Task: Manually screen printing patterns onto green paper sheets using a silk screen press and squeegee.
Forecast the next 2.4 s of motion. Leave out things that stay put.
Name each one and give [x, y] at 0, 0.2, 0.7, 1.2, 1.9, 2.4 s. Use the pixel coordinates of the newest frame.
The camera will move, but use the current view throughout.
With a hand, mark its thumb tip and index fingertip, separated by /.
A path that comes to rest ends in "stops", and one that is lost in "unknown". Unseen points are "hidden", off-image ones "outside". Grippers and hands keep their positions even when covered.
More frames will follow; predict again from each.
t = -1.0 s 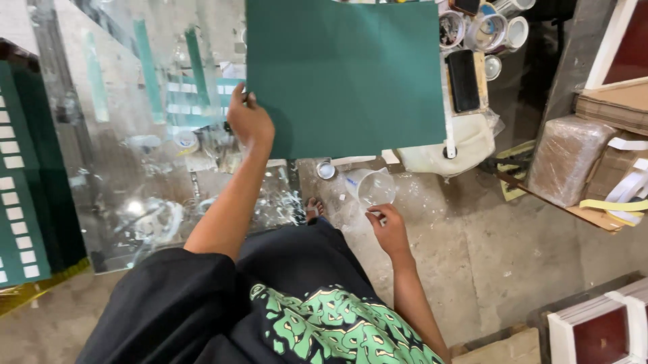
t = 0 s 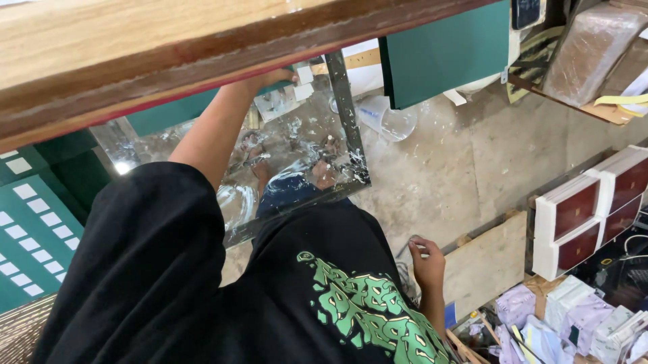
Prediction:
green paper sheet: [197, 104] [195, 101] [211, 86] [217, 75] hidden hidden
wooden silk screen frame: [202, 42] [202, 42] [202, 42] [197, 23] outside outside
left hand: [299, 78]/[291, 41] [302, 82]/[294, 42] [306, 98]/[290, 17] unknown
right hand: [409, 244]/[413, 240] [411, 243]/[415, 240] [427, 233]/[429, 229] [561, 100]/[571, 91] outside outside

